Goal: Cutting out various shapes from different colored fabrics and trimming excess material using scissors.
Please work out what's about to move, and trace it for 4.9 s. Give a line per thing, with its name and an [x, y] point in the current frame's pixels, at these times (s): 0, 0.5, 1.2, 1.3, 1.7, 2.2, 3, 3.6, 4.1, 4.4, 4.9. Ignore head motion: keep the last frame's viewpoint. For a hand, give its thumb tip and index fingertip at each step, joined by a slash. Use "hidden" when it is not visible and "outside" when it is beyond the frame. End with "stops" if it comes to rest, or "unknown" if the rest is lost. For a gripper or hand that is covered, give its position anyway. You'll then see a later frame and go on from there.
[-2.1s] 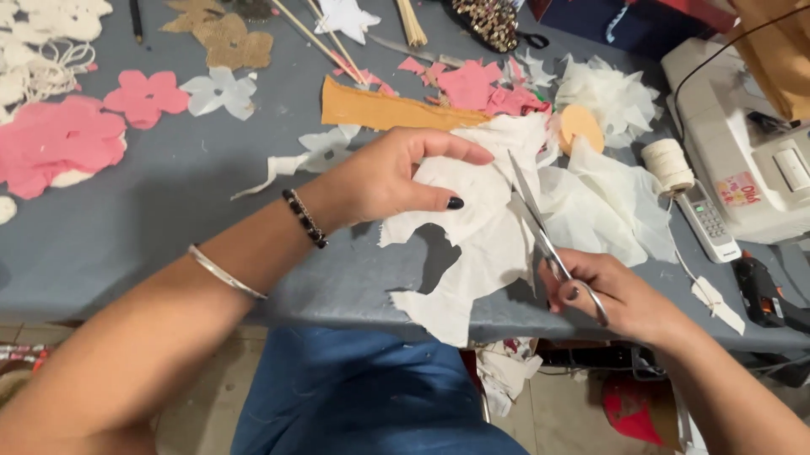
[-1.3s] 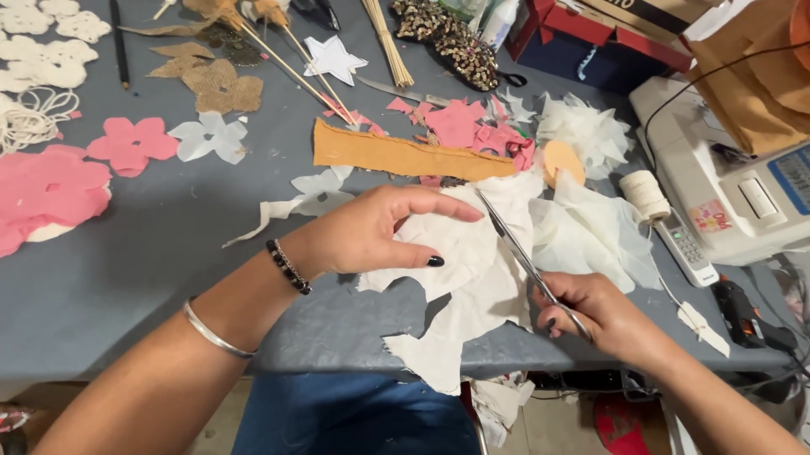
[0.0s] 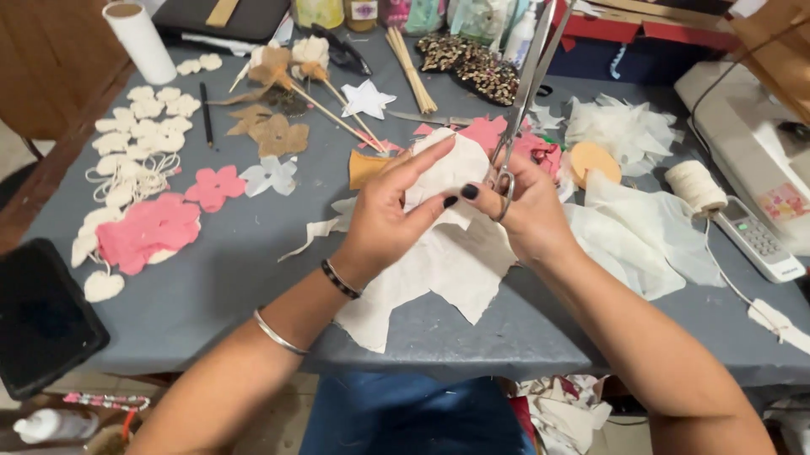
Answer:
metal scissors: [520, 107] [578, 99] [476, 201] [455, 244] [407, 256] [414, 285] stops
small white fabric piece: [448, 174] [489, 167] [443, 301] [439, 344] [339, 413] [308, 429] [384, 283] [399, 167] [398, 166] [404, 171] [405, 177]
left hand: [452, 196]/[449, 136] [475, 178]/[480, 130] [436, 308]/[422, 216] [422, 337]/[420, 260] [312, 412]/[324, 388] [276, 424]/[280, 400] [348, 270]/[358, 257] [376, 161]/[378, 143] [382, 168]/[386, 155] [387, 170]/[391, 156] [391, 179]/[399, 160]
right hand: [462, 188]/[473, 162] [506, 174]/[520, 151] [460, 286]/[456, 265] [453, 323]/[445, 306] [449, 293]/[428, 262] [451, 225]/[437, 192] [441, 143]/[439, 143] [426, 137]/[430, 127] [436, 179]/[426, 176] [433, 181]/[424, 175] [430, 183]/[425, 179]

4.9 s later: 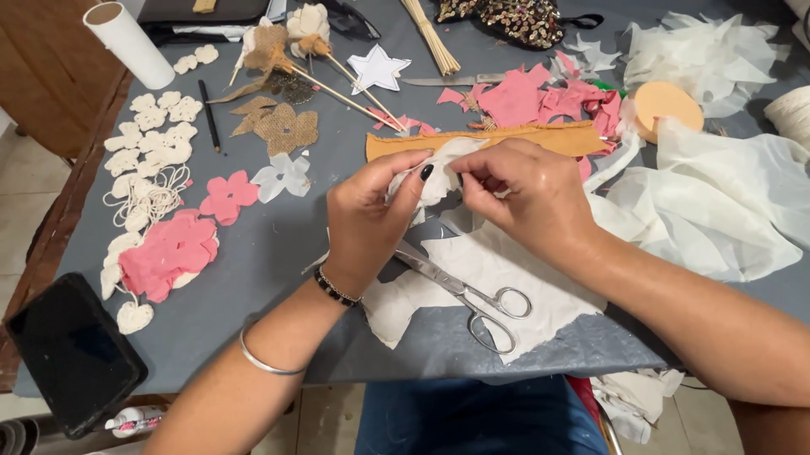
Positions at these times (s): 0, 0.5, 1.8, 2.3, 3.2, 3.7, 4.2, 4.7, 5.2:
small white fabric piece: [433, 174] [429, 170] [445, 176] [447, 171] [451, 214] [420, 163] [415, 153] [428, 154] [422, 163]
purple-headed pin: [449, 171] [446, 169] hidden [459, 176] [465, 201] [432, 158] [419, 148] [429, 155] [417, 173]
left hand: [416, 178]/[423, 154] [415, 168]/[412, 147] [430, 177]/[431, 161] [441, 192]/[432, 146] [453, 205]/[461, 183] [412, 161]/[414, 154] [407, 153]/[409, 142] [416, 162]/[415, 150] [447, 182]/[432, 147]
right hand: [463, 177]/[457, 173] [463, 177]/[466, 159] [456, 177]/[467, 133] [468, 158]/[470, 143] [460, 179]/[454, 169] [446, 198]/[452, 174] [461, 173]/[465, 170] [437, 190]/[445, 171] [457, 186]/[460, 154]

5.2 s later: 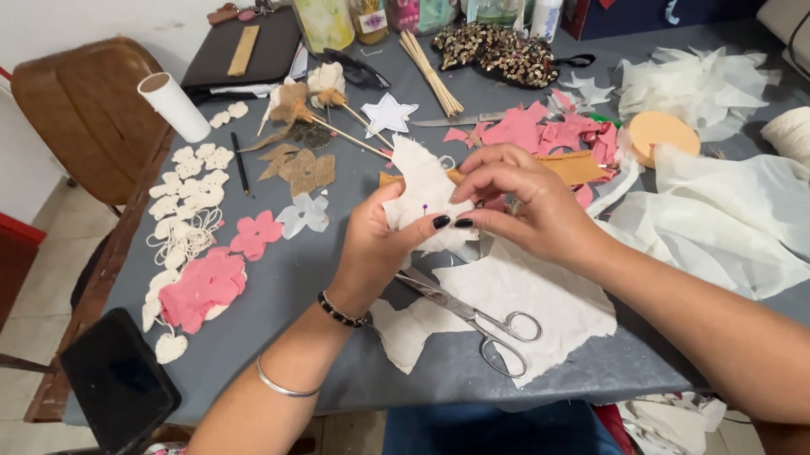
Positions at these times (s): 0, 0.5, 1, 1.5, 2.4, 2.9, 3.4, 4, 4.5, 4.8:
metal scissors: [466, 312] [466, 312] [466, 312] [466, 312] [466, 312] [466, 312] [464, 313] [492, 301] [648, 372] [595, 452]
small white fabric piece: [428, 200] [429, 202] [430, 205] [417, 213] [412, 208] [403, 210] [348, 182] [337, 182] [391, 334] [511, 381]
purple-headed pin: [424, 209] [430, 214] [428, 213] [417, 218] [413, 214] [400, 211] [346, 185] [337, 187] [394, 340] [503, 387]
left hand: [451, 216]/[437, 185] [442, 227]/[429, 216] [444, 222]/[427, 228] [450, 220]/[428, 237] [437, 216]/[417, 230] [436, 205]/[430, 199] [378, 169]/[330, 214] [364, 170]/[328, 219] [435, 319]/[372, 377] [557, 378]/[554, 395]
right hand: [461, 219]/[461, 191] [464, 231]/[468, 220] [474, 214]/[471, 179] [474, 209]/[469, 181] [462, 212]/[463, 197] [472, 196]/[470, 184] [492, 358]/[477, 331] [555, 339]/[540, 315] outside/[605, 449] outside

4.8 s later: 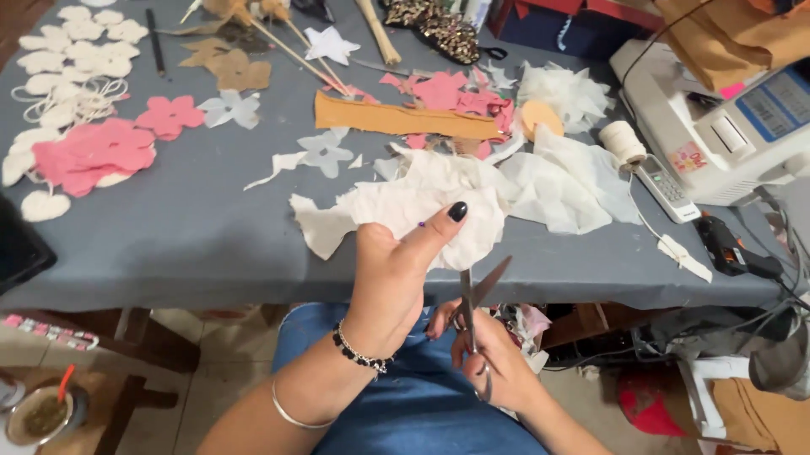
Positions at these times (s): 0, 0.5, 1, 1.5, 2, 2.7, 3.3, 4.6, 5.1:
metal scissors: [471, 307] [458, 294] [452, 293] [448, 293] [449, 291] [456, 283] [451, 275] [445, 273] [489, 265]
small white fabric piece: [428, 220] [401, 224] [390, 233] [379, 239] [375, 233] [410, 239] [419, 242] [392, 240] [377, 245]
purple-headed pin: [421, 225] [399, 231] [394, 238] [386, 241] [380, 238] hidden hidden hidden hidden
left hand: [461, 214]/[456, 231] [432, 210]/[426, 196] [428, 218]/[416, 188] [417, 227]/[418, 210] [413, 225]/[395, 239] [420, 242]/[416, 222] [422, 244]/[434, 231] [402, 240]/[404, 225] [386, 243]/[388, 229]
right hand: [479, 351]/[436, 321] [462, 334]/[442, 329] [447, 339]/[441, 336] [429, 331]/[444, 341] [429, 332]/[444, 341] [462, 333]/[449, 341] [469, 313]/[445, 340] [460, 307]/[446, 323] [489, 295]/[452, 304]

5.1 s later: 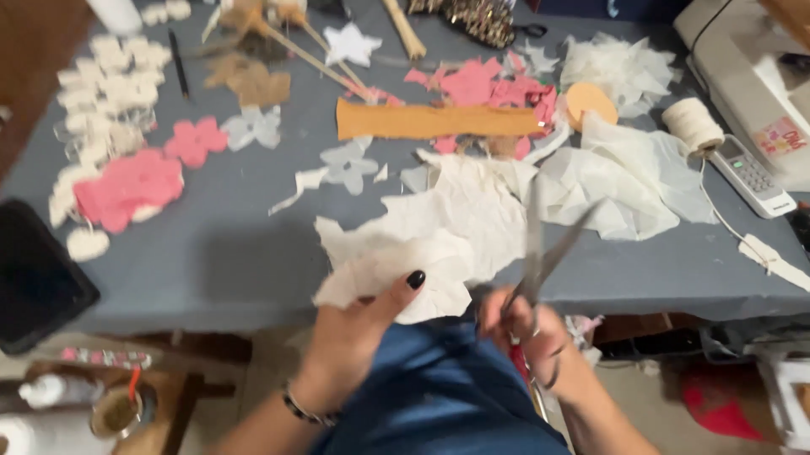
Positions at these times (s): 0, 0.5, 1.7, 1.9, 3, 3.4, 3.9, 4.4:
metal scissors: [530, 286] [562, 287] [467, 357] [464, 346] [468, 331] [473, 326] [469, 337] [474, 336]
small white fabric piece: [402, 276] [427, 316] [405, 261] [402, 260] [408, 260] [410, 259] [411, 261] [421, 268]
purple-headed pin: hidden [414, 324] [403, 266] [401, 264] [405, 262] [411, 259] [411, 258] [423, 265]
left hand: [412, 275]/[415, 256] [424, 330]/[390, 346] [427, 301]/[420, 300] [424, 298]/[413, 309] [421, 302]/[407, 313] [419, 302]/[395, 323] [419, 303]/[400, 317] [427, 309]/[387, 333]
right hand: [530, 327]/[489, 327] [484, 335]/[490, 323] [479, 411]/[454, 394] [466, 401]/[464, 392] [458, 390]/[475, 378] [456, 383]/[480, 382] [464, 402]/[474, 382] [466, 398]/[480, 382]

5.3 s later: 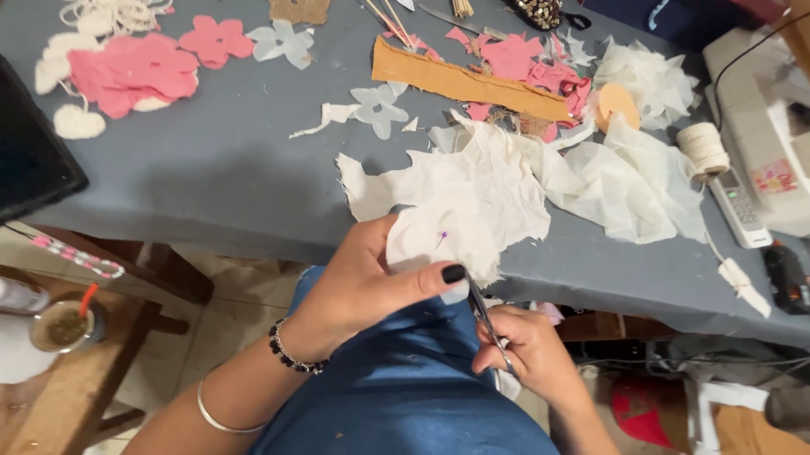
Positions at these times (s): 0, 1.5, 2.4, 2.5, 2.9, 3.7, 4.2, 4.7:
metal scissors: [477, 303] [554, 318] [564, 283] [574, 286] [514, 303] [488, 302] [492, 272] [493, 264]
small white fabric piece: [443, 238] [436, 266] [430, 268] [426, 263] [420, 248] [432, 232] [457, 230] [458, 222]
purple-headed pin: [442, 239] [438, 276] [433, 274] [426, 269] [418, 250] [431, 237] [457, 234] [458, 226]
left hand: [458, 271]/[442, 264] [454, 283]/[415, 300] [463, 280]/[422, 296] [449, 278]/[425, 282] [446, 256]/[438, 244] [458, 240]/[443, 226] [489, 231]/[448, 265] [489, 225]/[445, 246]
right hand: [477, 358]/[491, 350] [486, 313]/[499, 304] [490, 291]/[507, 291] [500, 299]/[513, 292] [534, 365]/[486, 336] [495, 362]/[483, 351] [499, 321]/[472, 314] [498, 313]/[472, 317]

